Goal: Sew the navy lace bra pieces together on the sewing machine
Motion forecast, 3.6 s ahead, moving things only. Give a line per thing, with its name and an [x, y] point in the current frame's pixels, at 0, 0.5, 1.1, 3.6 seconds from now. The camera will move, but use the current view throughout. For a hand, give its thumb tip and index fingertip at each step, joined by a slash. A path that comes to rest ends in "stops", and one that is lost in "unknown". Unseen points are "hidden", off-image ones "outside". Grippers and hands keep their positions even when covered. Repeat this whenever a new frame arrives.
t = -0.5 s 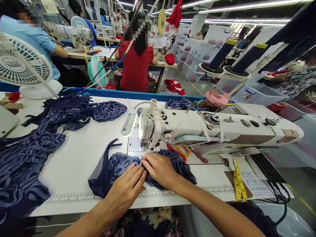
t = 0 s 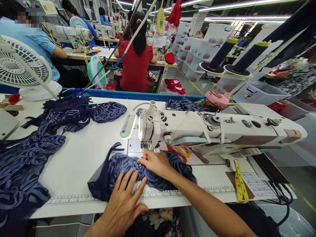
navy lace bra with joined cups: [140, 171] [141, 171] [140, 171] outside
left hand: [147, 203]/[148, 178] [155, 209]/[157, 189] [158, 206]/[161, 192] [258, 236]/[233, 215]
right hand: [138, 160]/[146, 161] [164, 180]/[158, 181] [157, 179]/[159, 176] outside

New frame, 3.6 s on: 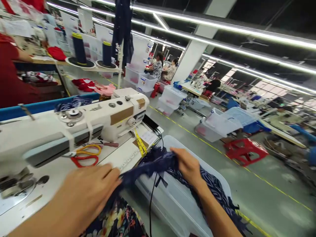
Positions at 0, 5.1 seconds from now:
right hand: [182, 157]/[171, 150] outside

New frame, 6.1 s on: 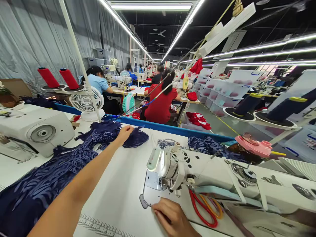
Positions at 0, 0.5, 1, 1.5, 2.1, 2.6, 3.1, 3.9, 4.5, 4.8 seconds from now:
navy lace bra cup piece: [135, 138] [134, 184] [135, 180] [137, 176] [144, 172] [144, 173] [142, 172] [141, 169] stops
left hand: [138, 132]/[137, 131] [141, 197]/[144, 194] [147, 198]/[153, 185] [150, 193]/[156, 183] [153, 182]/[158, 180] [147, 187]/[156, 191] [147, 183]/[156, 186] [159, 187]/[161, 192] [160, 184]/[158, 196] [157, 186]/[155, 192]
right hand: [159, 212]/[153, 213] [163, 204]/[156, 197] [161, 192]/[157, 187] [165, 204]/[160, 197] [161, 201]/[159, 191] [191, 187]/[191, 193] [192, 185]/[194, 183] [159, 189]/[161, 196] [162, 190]/[161, 194] [163, 192]/[162, 195]

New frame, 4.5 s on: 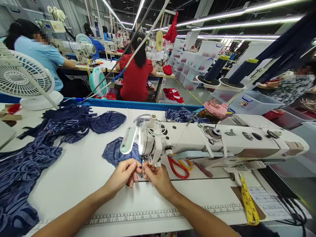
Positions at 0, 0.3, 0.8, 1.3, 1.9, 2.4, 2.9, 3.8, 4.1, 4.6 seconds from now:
navy lace bra cup piece: [119, 151] [119, 151] [120, 152] [121, 152] [121, 152] [122, 152] [121, 152] [124, 141] stops
left hand: [141, 161]/[140, 171] [138, 163]/[137, 169] [136, 163]/[136, 168] [135, 164]/[138, 165] [135, 164]/[139, 162] [131, 169]/[140, 168] [128, 169]/[140, 168] [129, 162]/[141, 161] [128, 162]/[140, 160] [130, 160]/[139, 158]
right hand: [143, 165]/[143, 169] [145, 166]/[144, 169] [150, 173]/[142, 169] [153, 170]/[146, 169] [151, 171]/[142, 164] [152, 169]/[143, 164] [151, 170]/[142, 164] [155, 169]/[148, 170] [155, 169]/[147, 168] [159, 165]/[155, 167]

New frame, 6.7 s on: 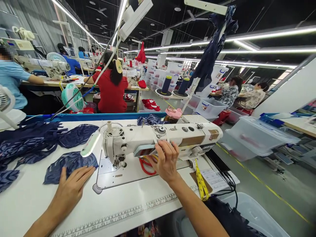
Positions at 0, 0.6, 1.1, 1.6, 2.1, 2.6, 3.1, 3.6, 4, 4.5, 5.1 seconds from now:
navy lace bra cup piece: [69, 167] [70, 168] [69, 169] [68, 169] [67, 170] [67, 170] [74, 209] [77, 210] [83, 220] [75, 231] [83, 231]
left hand: [80, 182]/[95, 170] [81, 182]/[95, 171] [81, 180]/[94, 171] [81, 180]/[93, 171] [80, 181]/[94, 170] [81, 182]/[96, 172] [90, 175]/[95, 167] [94, 175]/[93, 175] [101, 180]/[105, 183] [103, 190]/[103, 195] [93, 192]/[98, 196]
right hand: [150, 151]/[154, 145] [155, 152]/[155, 147] [154, 154]/[160, 146] [154, 155]/[159, 147] [154, 154]/[156, 148] [146, 174]/[145, 169] [120, 187]/[117, 190] [110, 185]/[107, 189] [107, 182]/[102, 179] [106, 193]/[98, 193] [98, 194]/[97, 194]

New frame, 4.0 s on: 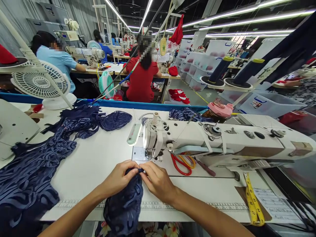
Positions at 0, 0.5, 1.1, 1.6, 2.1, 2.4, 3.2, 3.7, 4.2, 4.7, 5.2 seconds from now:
navy lace bra cup piece: [124, 200] [120, 209] [128, 213] [129, 201] [124, 197] [122, 196] [108, 151] [106, 137] [92, 211] [102, 214] [109, 214]
navy lace bra cup piece: [116, 120] [116, 120] [116, 120] [116, 120] [116, 120] [116, 120] [116, 120] [118, 119] [129, 190] [142, 188] [137, 189]
left hand: [138, 169]/[141, 173] [141, 180]/[139, 183] [134, 180]/[137, 185] [130, 182]/[140, 184] [136, 179]/[138, 184] [136, 179]/[138, 181] [118, 130]/[119, 131] [114, 117]/[113, 116] [120, 189]/[122, 190] [127, 188]/[129, 192] [126, 185]/[127, 188]
right hand: [143, 172]/[139, 168] [145, 184]/[138, 182] [139, 183]/[137, 182] [140, 181]/[142, 183] [140, 179]/[141, 182] [140, 178]/[141, 182] [138, 175]/[140, 179] [138, 178]/[141, 180] [130, 204]/[129, 177] [143, 183]/[146, 185] [143, 181]/[144, 184]

